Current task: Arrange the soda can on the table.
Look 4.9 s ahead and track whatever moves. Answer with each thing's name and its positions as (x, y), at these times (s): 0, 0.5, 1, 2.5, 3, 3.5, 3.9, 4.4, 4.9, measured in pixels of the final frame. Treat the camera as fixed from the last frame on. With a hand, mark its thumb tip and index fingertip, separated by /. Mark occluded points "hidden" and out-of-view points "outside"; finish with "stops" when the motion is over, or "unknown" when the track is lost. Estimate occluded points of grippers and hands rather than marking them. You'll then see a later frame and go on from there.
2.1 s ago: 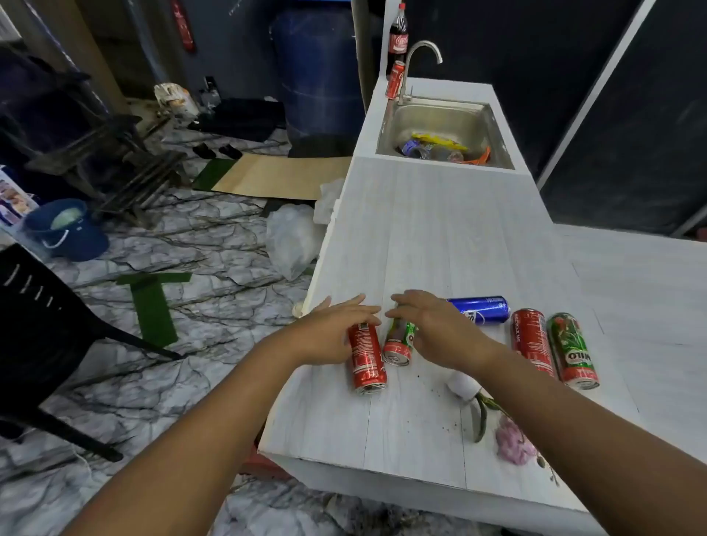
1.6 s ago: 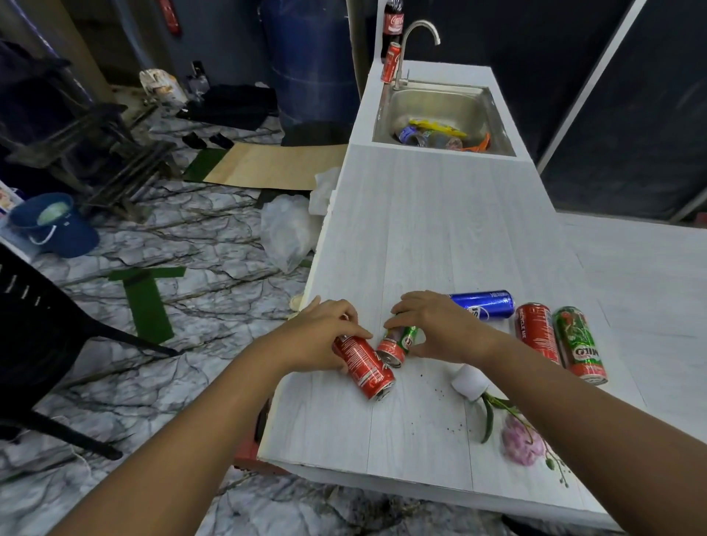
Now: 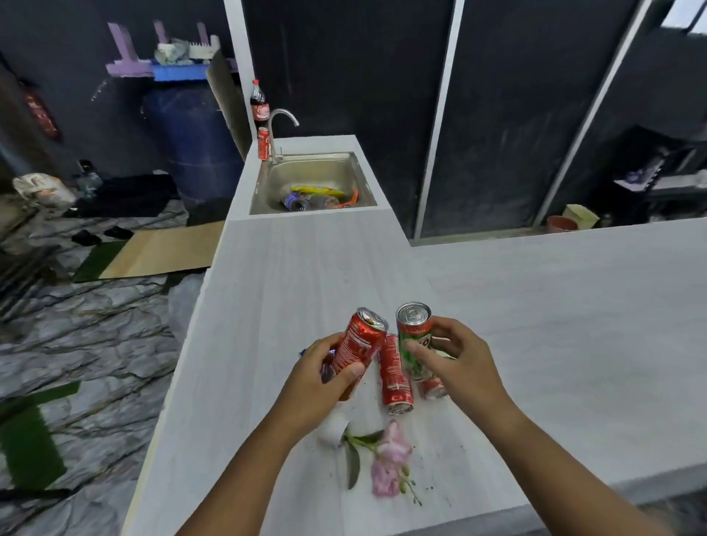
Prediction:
red Coca-Cola can: (358, 347) (499, 309) (519, 311) stops
green Milo can: (415, 339) (548, 313) (567, 307) (561, 308) stops
red Coca-Cola can: (394, 376) (394, 376) (394, 376) (394, 369) (392, 371) (402, 356) (470, 333) (538, 342) (540, 348)
green Milo can: (434, 380) (434, 380) (434, 380) (428, 361) (431, 360) (468, 357) (564, 346) (584, 344) (583, 343)
left hand: (365, 360)/(354, 330) (512, 320)/(491, 291) (535, 325)/(516, 300) (425, 394)/(390, 351) (415, 397)/(385, 357) (422, 367)/(397, 330) (505, 342)/(476, 304) (580, 346)/(550, 302) (571, 360)/(526, 313)
right hand: (416, 347)/(426, 324) (541, 316)/(554, 299) (562, 312)/(575, 298) (436, 378)/(447, 360) (430, 382)/(445, 363) (471, 364)/(487, 340) (569, 343)/(601, 322) (587, 334)/(615, 311) (602, 338)/(632, 318)

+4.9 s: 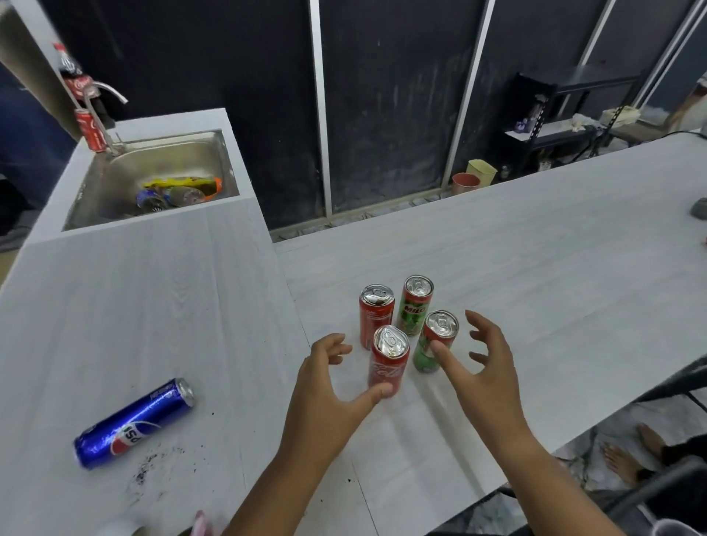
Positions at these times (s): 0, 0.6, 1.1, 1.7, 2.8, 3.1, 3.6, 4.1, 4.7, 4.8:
blue Pepsi can: (134, 422) (134, 422) (134, 422) (120, 434) (357, 413) (436, 412) (464, 395) stops
left hand: (393, 390)/(344, 334) (169, 452)/(136, 417) (22, 528)/outside outside/(10, 523) (253, 450)/(255, 422) (336, 445)/(337, 415) (368, 445)/(364, 416) (289, 451)/(284, 421) (61, 531)/(62, 501) outside/(40, 517)
right hand: (436, 347)/(468, 312) (316, 431)/(340, 393) (135, 463)/(150, 419) (84, 481)/(82, 420) (331, 430)/(366, 390) (419, 423)/(461, 394) (449, 405)/(490, 377) (397, 467)/(438, 442) (185, 520)/(205, 482) (158, 527)/(177, 490)

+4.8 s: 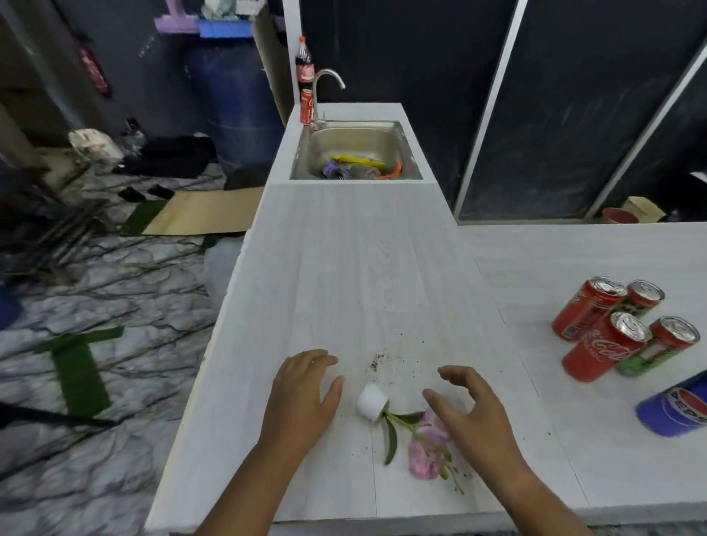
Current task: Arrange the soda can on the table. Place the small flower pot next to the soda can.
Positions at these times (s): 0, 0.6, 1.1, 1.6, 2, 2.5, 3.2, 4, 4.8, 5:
small white pot with pink flower: (389, 416) (385, 413) (392, 416) (393, 406) (394, 397) (417, 378) (510, 328) (534, 311) stops
left hand: (338, 379)/(334, 361) (360, 413)/(373, 378) (375, 419)/(385, 385) (377, 416)/(397, 392) (380, 411)/(392, 387) (413, 397)/(418, 372) (518, 348)/(509, 329) (547, 333)/(519, 300) (568, 442)/(567, 418) (610, 486)/(614, 461)
right hand: (429, 396)/(439, 376) (445, 391)/(454, 374) (473, 403)/(482, 387) (482, 407)/(491, 394) (486, 406)/(495, 391) (512, 402)/(524, 387) (557, 418)/(566, 399) (556, 429)/(563, 413) (608, 481)/(619, 467) outside/(672, 525)

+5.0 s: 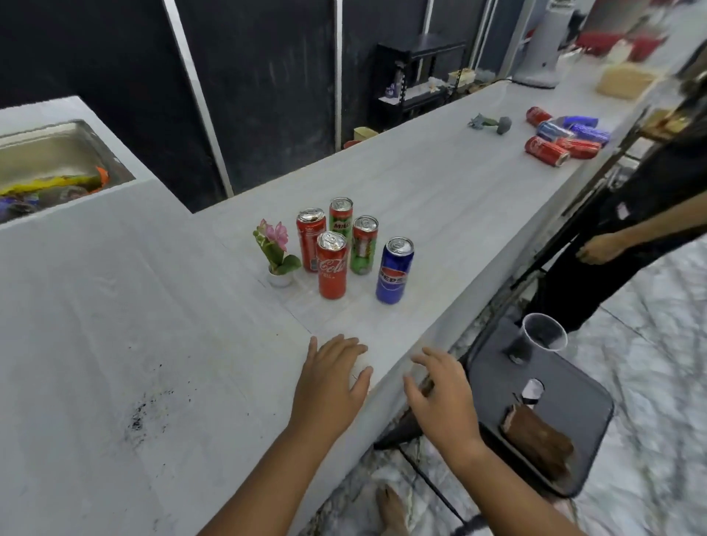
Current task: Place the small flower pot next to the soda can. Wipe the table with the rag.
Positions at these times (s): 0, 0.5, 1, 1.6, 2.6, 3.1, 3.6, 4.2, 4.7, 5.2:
brown rag: (538, 441) (538, 441) (538, 441) (539, 442) (541, 422) (392, 392) (229, 417) (139, 401) (127, 382) (120, 384)
left hand: (369, 372)/(366, 351) (491, 410)/(489, 392) (540, 424)/(533, 408) (526, 434)/(519, 421) (516, 410)/(516, 398) (362, 387)/(356, 376) (199, 427)/(188, 419) (103, 419)/(94, 415) (91, 399)/(81, 392) (39, 483)/(34, 462)
right hand: (408, 381)/(413, 365) (540, 441)/(546, 427) (590, 458)/(599, 451) (558, 453)/(562, 451) (568, 427)/(567, 415) (410, 384)/(406, 371) (254, 392)/(246, 382) (161, 376)/(154, 370) (152, 357)/(142, 346) (115, 403)/(88, 397)

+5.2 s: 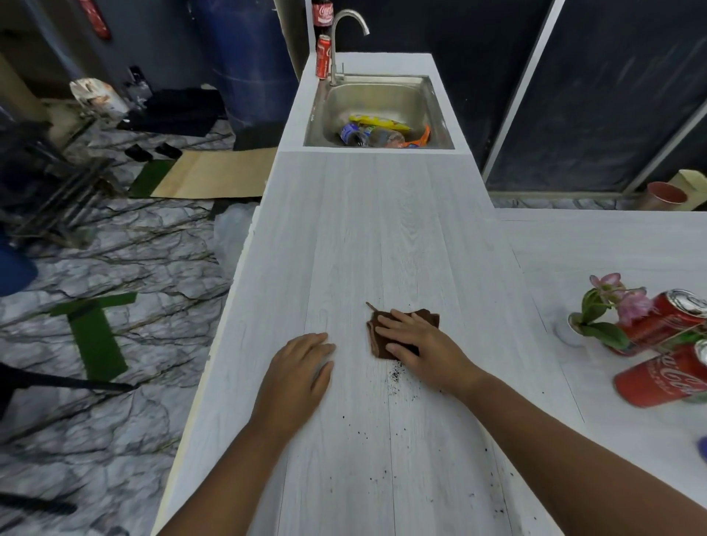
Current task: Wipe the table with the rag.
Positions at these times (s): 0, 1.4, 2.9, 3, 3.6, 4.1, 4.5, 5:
brown rag: (400, 334) (405, 444) (433, 351) (435, 363) (443, 398) (395, 299) (374, 310) (376, 431)
left hand: (327, 364)/(330, 346) (317, 403)/(318, 375) (319, 401)/(319, 377) (320, 401)/(319, 377) (318, 398)/(319, 378) (309, 376)/(304, 352) (309, 375)/(305, 352) (307, 381)/(302, 356)
right hand: (391, 346)/(376, 326) (399, 459)/(392, 427) (431, 355)/(425, 341) (432, 367)/(425, 352) (439, 401)/(431, 386) (391, 293)/(388, 288) (373, 314)/(369, 307) (375, 437)/(364, 423)

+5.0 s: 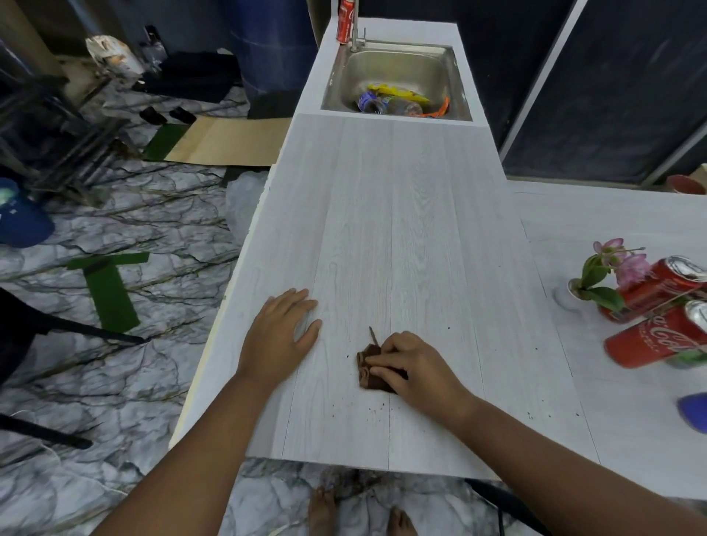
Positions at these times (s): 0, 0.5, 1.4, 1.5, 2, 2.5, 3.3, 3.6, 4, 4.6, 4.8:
brown rag: (378, 369) (356, 326) (344, 363) (342, 380) (385, 365) (397, 409) (441, 330) (447, 393) (449, 464) (416, 430) (417, 468)
left hand: (316, 323)/(312, 301) (301, 364)/(300, 330) (301, 363)/(300, 331) (301, 363)/(299, 330) (323, 363)/(312, 323) (329, 362)/(317, 326) (330, 362)/(317, 326) (330, 363)/(316, 327) (337, 391)/(322, 348) (338, 396)/(323, 353) (338, 395)/(324, 355)
right hand: (376, 374)/(367, 361) (354, 323)/(348, 313) (343, 359)/(337, 348) (340, 386)/(333, 371) (385, 363)/(377, 352) (398, 416)/(388, 401) (446, 334)/(437, 323) (451, 401)/(440, 383) (458, 475)/(443, 456) (422, 435)/(410, 418) (424, 476)/(410, 460)

